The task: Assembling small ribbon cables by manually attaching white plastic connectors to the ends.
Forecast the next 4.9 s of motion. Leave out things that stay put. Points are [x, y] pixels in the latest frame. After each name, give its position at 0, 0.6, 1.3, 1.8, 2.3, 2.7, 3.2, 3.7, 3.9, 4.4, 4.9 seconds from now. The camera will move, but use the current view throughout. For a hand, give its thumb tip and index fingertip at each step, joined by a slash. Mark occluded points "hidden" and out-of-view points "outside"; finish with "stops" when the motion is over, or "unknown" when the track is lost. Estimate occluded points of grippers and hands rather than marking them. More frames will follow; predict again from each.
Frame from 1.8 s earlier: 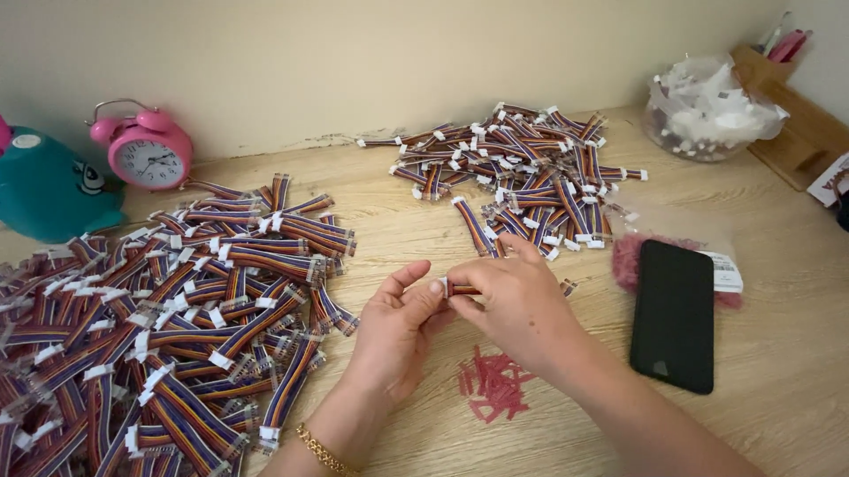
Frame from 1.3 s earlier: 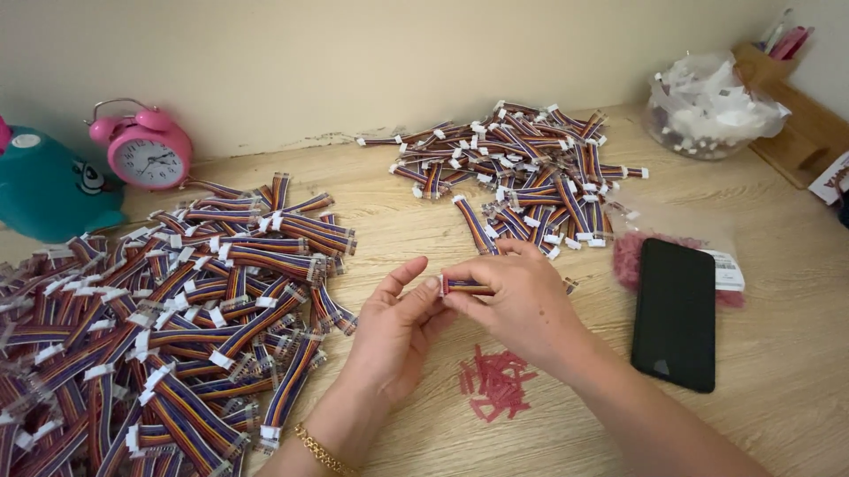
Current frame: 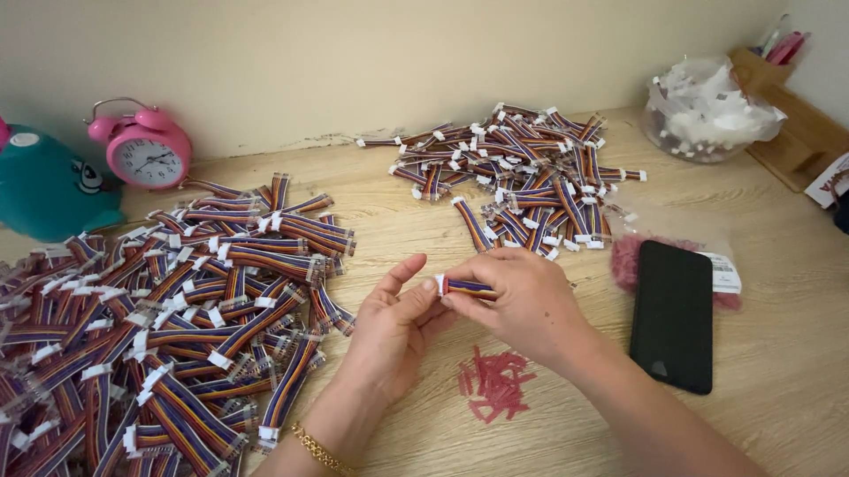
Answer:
multicolored ribbon cable with white connector: [468, 288] [463, 289] [459, 289] [460, 289] [462, 289] [459, 289] [452, 289] [445, 267] [420, 252] [439, 260] [419, 273]
multicolored ribbon cable with white connector: [564, 289] [564, 289] [564, 289] [564, 289] [564, 289] [564, 289] [564, 289] [564, 289] [564, 289] [502, 308] [446, 273]
left hand: [434, 285]/[421, 259] [442, 289]/[424, 264] [434, 289]/[426, 275] [432, 289]/[431, 273] [434, 290]/[431, 276] [435, 290]/[436, 274] [434, 289]/[435, 276] [395, 268]/[395, 255] [370, 260]/[368, 246] [388, 267]/[387, 254] [411, 277]/[409, 262]
right hand: [449, 298]/[450, 278] [455, 289]/[462, 283] [443, 298]/[446, 277] [452, 298]/[440, 278] [448, 300]/[445, 282] [450, 297]/[444, 285] [442, 296]/[437, 287] [502, 246]/[490, 232] [485, 274]/[481, 270] [501, 309]/[506, 309] [442, 271]/[452, 285]

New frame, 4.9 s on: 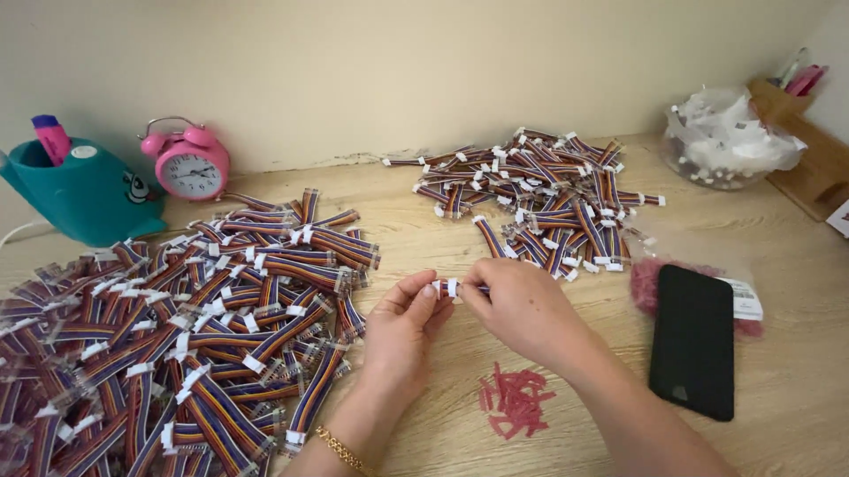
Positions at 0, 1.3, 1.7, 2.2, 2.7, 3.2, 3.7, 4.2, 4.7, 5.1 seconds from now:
multicolored ribbon cable with white connector: [442, 288] [459, 275] [255, 220] hidden hidden hidden hidden hidden hidden hidden
multicolored ribbon cable with white connector: [470, 288] [486, 301] [537, 332] stops
multicolored ribbon cable with white connector: [491, 240] [491, 240] [491, 240] [485, 244] [466, 288] [453, 278] [458, 282] [469, 279] [468, 282] [488, 283]
small red plastic clip: hidden hidden hidden hidden hidden hidden hidden [491, 330] [483, 296] [468, 295]
left hand: [434, 291]/[432, 276] [429, 270]/[427, 255] [251, 224]/[237, 202] [443, 302]/[440, 263] [438, 286]/[432, 273] [419, 279]/[420, 279] [425, 281]/[426, 281] [434, 286]/[435, 285] [441, 290]/[441, 286] [445, 291]/[446, 291]
right hand: [465, 286]/[474, 300] [482, 308]/[479, 316] [495, 255]/[504, 259] [489, 268]/[499, 268] [496, 298]/[504, 303] [499, 369]/[489, 368] [497, 380]/[502, 378] [503, 339]/[488, 330] [488, 295]/[482, 294] [483, 317]/[473, 292]

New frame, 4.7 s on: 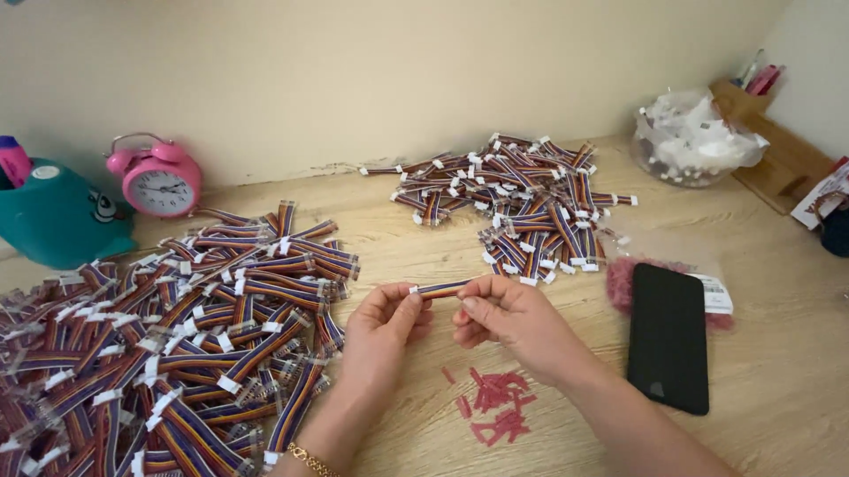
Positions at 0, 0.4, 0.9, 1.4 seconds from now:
multicolored ribbon cable with white connector: [444, 290] [464, 291] [474, 319] [476, 322]
small red plastic clip: [460, 303] [444, 304] [454, 318] [453, 321]
left hand: [419, 299]/[419, 295] [423, 300]/[424, 300] [440, 317]/[434, 298] [443, 320]/[433, 296]
right hand: [465, 302]/[459, 301] [460, 324]/[449, 300] [451, 327]/[457, 306] [452, 334]/[452, 310]

